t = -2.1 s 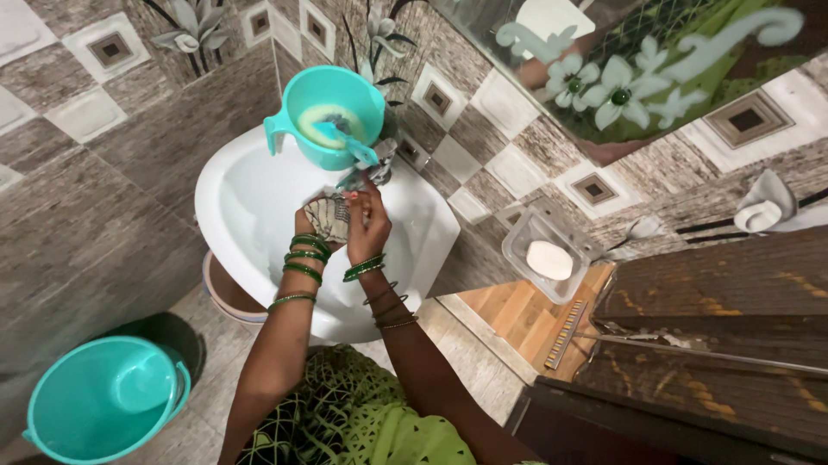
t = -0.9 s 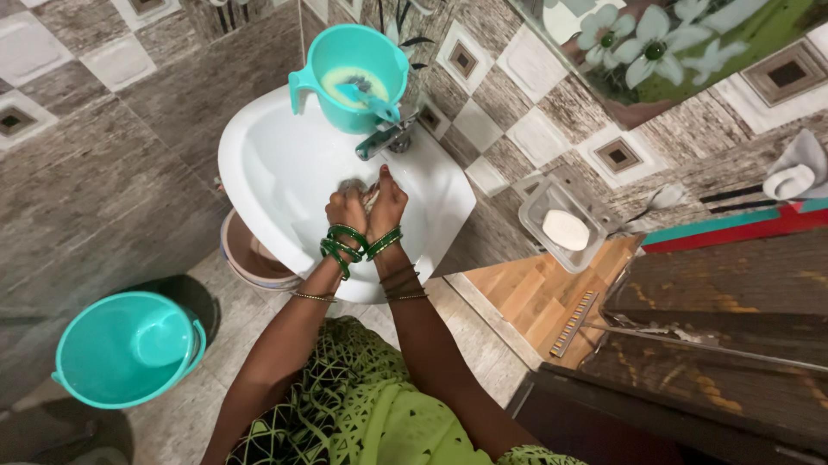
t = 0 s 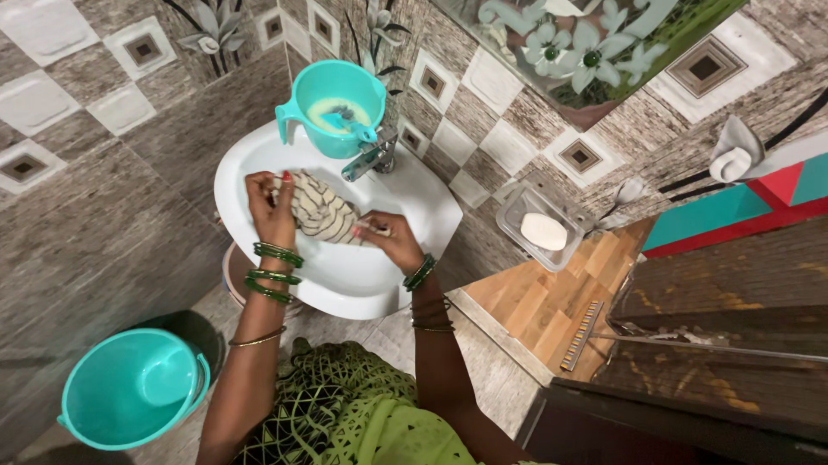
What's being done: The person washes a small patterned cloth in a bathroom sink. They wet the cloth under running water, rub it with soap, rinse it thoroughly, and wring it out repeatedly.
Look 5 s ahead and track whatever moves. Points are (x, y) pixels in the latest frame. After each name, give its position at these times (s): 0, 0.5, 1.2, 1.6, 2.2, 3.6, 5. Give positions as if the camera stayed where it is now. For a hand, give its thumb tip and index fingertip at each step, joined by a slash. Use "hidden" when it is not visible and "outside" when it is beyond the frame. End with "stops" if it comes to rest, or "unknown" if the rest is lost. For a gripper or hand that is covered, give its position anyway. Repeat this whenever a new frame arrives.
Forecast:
small striped cloth: (321, 209) (331, 193) (327, 225) (328, 232) (344, 207) (408, 192) (487, 138)
left hand: (291, 177)/(276, 179) (290, 148)/(270, 142) (307, 203)/(325, 199) (307, 210)/(320, 205) (353, 197)/(344, 202) (404, 153)/(396, 136) (459, 141)/(471, 109)
right hand: (356, 230)/(357, 225) (352, 228)/(373, 188) (348, 221)/(335, 189) (349, 257)/(315, 216) (330, 225)/(343, 210) (411, 238)/(429, 233) (464, 146)/(488, 124)

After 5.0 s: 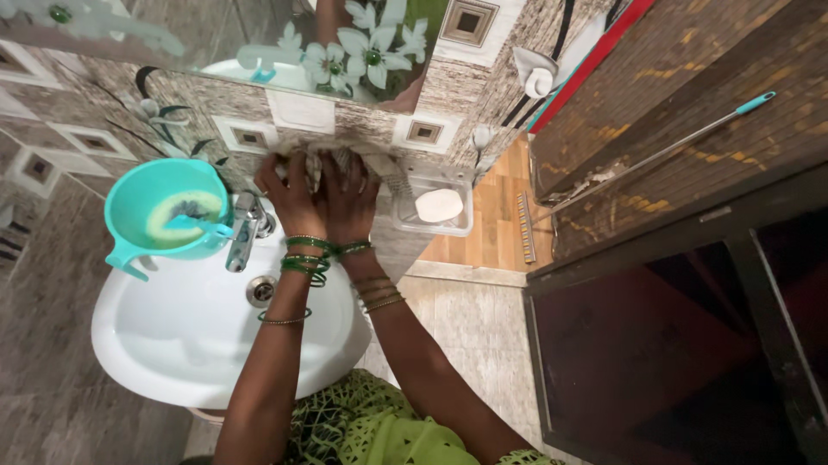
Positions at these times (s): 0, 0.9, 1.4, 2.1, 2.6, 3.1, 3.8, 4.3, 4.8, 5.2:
small striped cloth: (334, 165) (359, 193) (323, 179) (324, 216) (347, 144) (338, 200) (317, 207) (343, 157) (275, 157) (326, 223)
left hand: (312, 184)/(299, 152) (327, 197)/(325, 170) (314, 194)/(283, 164) (326, 227)/(318, 211) (321, 179)/(317, 153) (323, 217)/(321, 203) (322, 231)/(329, 222) (300, 209)/(302, 187) (286, 218)/(289, 203) (305, 238)/(323, 229)
right hand: (320, 184)/(325, 154) (396, 212)/(407, 206) (336, 212)/(359, 180) (328, 234)/(317, 206) (331, 166)/(367, 145) (322, 226)/(326, 195) (322, 231)/(302, 206) (333, 183)/(345, 139) (279, 179)/(249, 156) (326, 239)/(318, 223)

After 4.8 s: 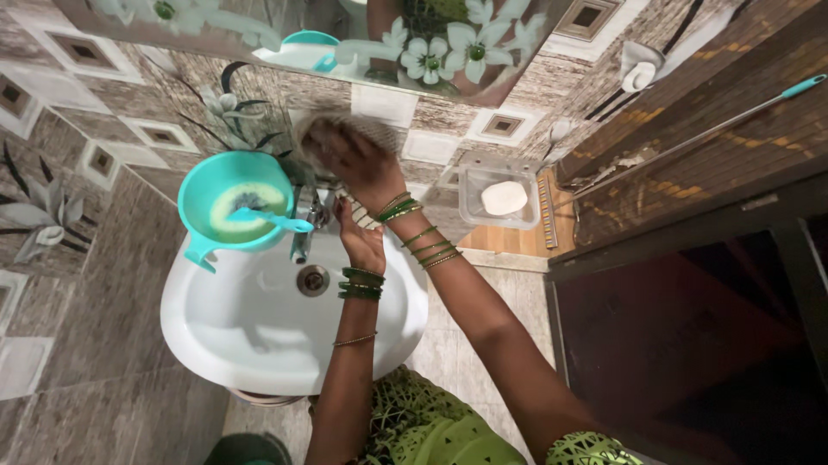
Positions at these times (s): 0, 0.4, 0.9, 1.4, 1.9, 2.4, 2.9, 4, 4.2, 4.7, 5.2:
small striped cloth: (339, 145) (375, 211) (430, 150) (394, 201) (377, 224) (381, 228) (398, 208) (381, 285) (346, 316) (278, 355) (284, 356)
teal plastic mug with brush: (235, 201) (235, 201) (235, 201) (235, 201) (235, 201) (235, 201) (235, 201) (235, 201) (235, 201) (243, 220) (234, 253)
left hand: (344, 205)/(345, 190) (357, 225)/(372, 216) (376, 206)/(382, 185) (372, 232)/(375, 223) (349, 241)/(348, 229) (380, 246)/(381, 236) (387, 243)/(383, 228) (373, 264)/(368, 248) (339, 292)/(332, 282) (242, 353)/(239, 338) (245, 351)/(247, 335)
right hand: (341, 166)/(316, 144) (375, 226)/(366, 210) (409, 156)/(419, 126) (390, 220)/(402, 191) (345, 226)/(337, 207) (390, 227)/(392, 209) (411, 207)/(427, 188) (384, 267)/(381, 237) (339, 286)/(338, 277) (253, 259)/(253, 247) (296, 288)/(282, 281)

